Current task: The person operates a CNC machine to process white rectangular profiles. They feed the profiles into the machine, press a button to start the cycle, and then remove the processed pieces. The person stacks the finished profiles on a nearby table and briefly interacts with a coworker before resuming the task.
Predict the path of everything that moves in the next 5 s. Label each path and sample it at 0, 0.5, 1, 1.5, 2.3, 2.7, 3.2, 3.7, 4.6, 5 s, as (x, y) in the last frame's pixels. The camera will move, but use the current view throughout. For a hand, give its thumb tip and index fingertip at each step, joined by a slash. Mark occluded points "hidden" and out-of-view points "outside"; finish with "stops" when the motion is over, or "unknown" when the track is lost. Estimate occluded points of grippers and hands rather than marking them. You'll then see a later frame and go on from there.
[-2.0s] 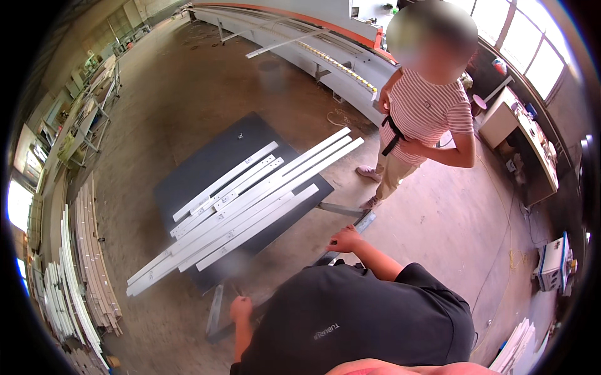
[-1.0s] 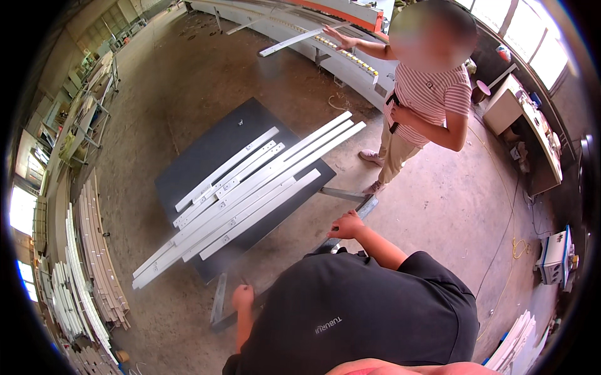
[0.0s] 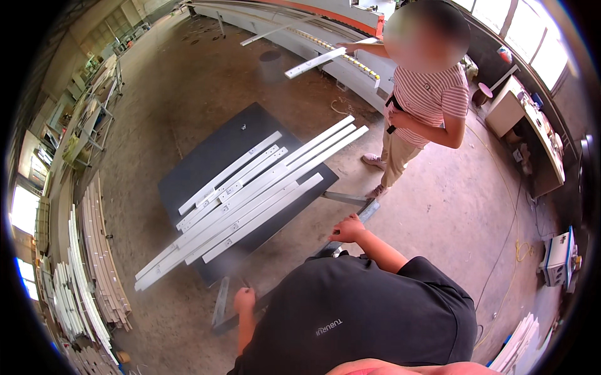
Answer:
left hand: (251, 289)/(249, 290) (251, 289)/(249, 291) (252, 289)/(248, 290) (252, 288)/(250, 290) (252, 288)/(251, 290) (253, 288)/(251, 290) (253, 289)/(252, 291) (252, 289)/(249, 290) (252, 287)/(251, 288) (239, 305)/(239, 305)

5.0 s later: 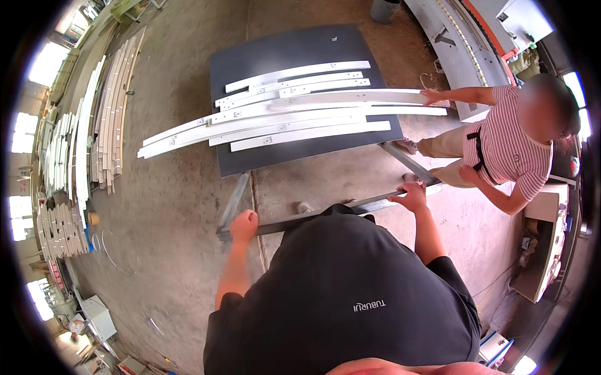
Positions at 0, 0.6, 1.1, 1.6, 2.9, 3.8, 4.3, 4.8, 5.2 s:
dark-topped cart with metal handle: (300, 103) (296, 103) (312, 81) (327, 73) (308, 26) outside outside outside outside
long white profile: (296, 118) (290, 116) (311, 95) (323, 84) (303, 32) outside outside outside outside
left hand: (258, 213)/(257, 213) (257, 211)/(256, 213) (252, 192)/(250, 193) (258, 149)/(254, 152) (258, 66)/(256, 68) (252, 7)/(250, 7) outside outside outside
right hand: (391, 200)/(400, 191) (378, 204)/(390, 191) (373, 187)/(386, 177) (368, 146)/(380, 144) (326, 62)/(338, 67) (293, 5)/(301, 7) outside outside outside

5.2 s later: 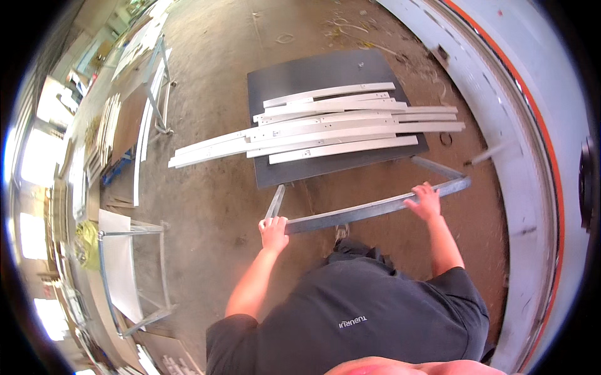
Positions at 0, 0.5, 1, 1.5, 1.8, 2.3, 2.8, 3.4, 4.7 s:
dark-topped cart with metal handle: (332, 122) (276, 56) (260, 34) (245, 21) (237, 16) (229, 7) (221, 10) outside outside
long white profile: (324, 137) (274, 69) (260, 49) (245, 32) (236, 26) (228, 13) (223, 14) (215, 3) outside
left hand: (285, 237)/(286, 226) (277, 108)/(277, 98) (248, 79)/(248, 82) (233, 51)/(234, 55) (225, 42)/(226, 46) (207, 42)/(207, 45) (195, 47)/(196, 49) (178, 37)/(178, 38) outside
right hand: (405, 208)/(413, 194) (316, 99)/(316, 90) (293, 64)/(291, 62) (264, 39)/(263, 37) (252, 30)/(251, 29) (222, 24)/(223, 22) (220, 18)/(223, 18) (204, 11)/(206, 11) outside

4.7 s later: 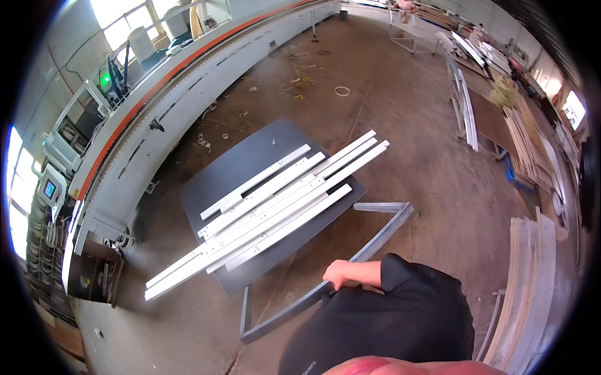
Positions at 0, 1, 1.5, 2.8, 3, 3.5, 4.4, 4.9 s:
dark-topped cart with metal handle: (269, 206) (186, 261) (162, 241) (122, 221) (131, 195) stops
long white profile: (274, 221) (174, 275) (148, 256) (135, 238) (132, 238) (132, 236) (90, 208) (89, 210)
left hand: (283, 344)/(283, 343) outside (177, 374)/outside (94, 258)/(97, 258) (91, 241)/(94, 242) (95, 238)/(99, 240) (81, 205)/(83, 205) (72, 196)/(74, 197)
right hand: (339, 289)/(332, 281) (167, 340)/(183, 337) (139, 308)/(152, 311) (117, 312)/(124, 314) (118, 272)/(126, 271) (129, 223)/(135, 218) (90, 217)/(97, 214) (100, 217)/(107, 221)

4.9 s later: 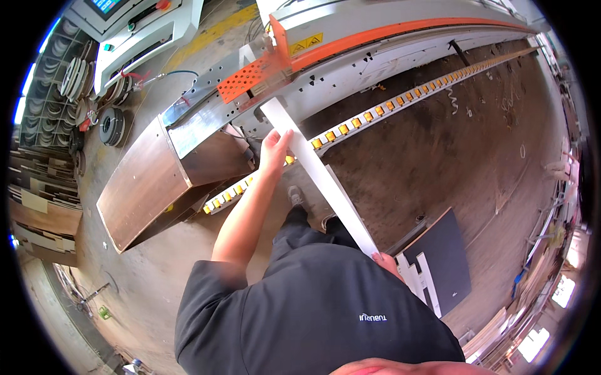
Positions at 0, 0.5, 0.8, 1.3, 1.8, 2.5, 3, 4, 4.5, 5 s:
long white profile: (362, 234) (345, 225) (338, 217) (334, 205) (353, 199) (503, 258) stops
long white profile: (367, 251) (367, 251) (367, 251) (367, 251) (367, 251) (367, 251) (364, 245) (375, 266) (368, 270) (358, 244)
left hand: (291, 129)/(294, 132) (282, 118)/(267, 107) (283, 117)/(264, 106) (282, 115)/(265, 105) (298, 103)/(282, 97) (340, 109)/(335, 97) (296, 244)/(296, 239) (314, 182)/(310, 169) (249, 138)/(247, 131) (277, 120)/(277, 119)
right hand: (373, 254)/(374, 258) (358, 236)/(361, 244) (354, 232)/(357, 241) (355, 230)/(354, 241) (373, 230)/(373, 240) (373, 195)/(377, 193) (344, 206)/(352, 206) (345, 220)/(344, 230) (353, 261)/(356, 263) (367, 256)/(370, 261)

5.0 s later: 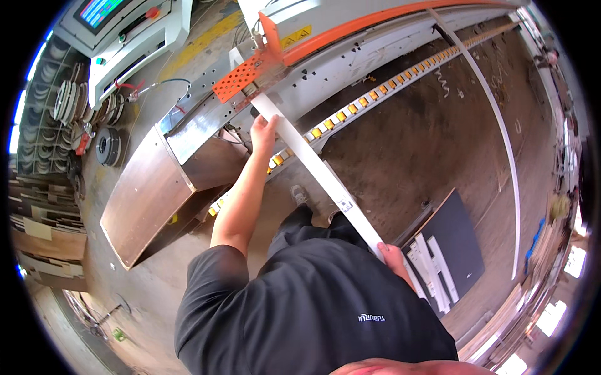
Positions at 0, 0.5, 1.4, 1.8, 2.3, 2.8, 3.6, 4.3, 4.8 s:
long white profile: (368, 232) (332, 201) (336, 162) (371, 143) (487, 148) stops
long white profile: (380, 253) (380, 253) (380, 253) (380, 253) (388, 236) (374, 239) (385, 239) (379, 237) (367, 241)
left hand: (275, 115)/(275, 114) (280, 109)/(260, 100) (291, 99)/(276, 93) (315, 80)/(299, 75) (338, 130)/(331, 112) (334, 131)/(325, 111) (337, 172)/(335, 157) (323, 184)/(322, 183) (285, 127)/(289, 130)
right hand: (378, 244)/(382, 250) (367, 226)/(370, 237) (383, 225)/(384, 236) (402, 203)/(400, 211) (358, 207)/(363, 203) (348, 217)/(353, 212) (370, 240)/(378, 234) (367, 239)/(376, 229) (379, 254)/(378, 260)

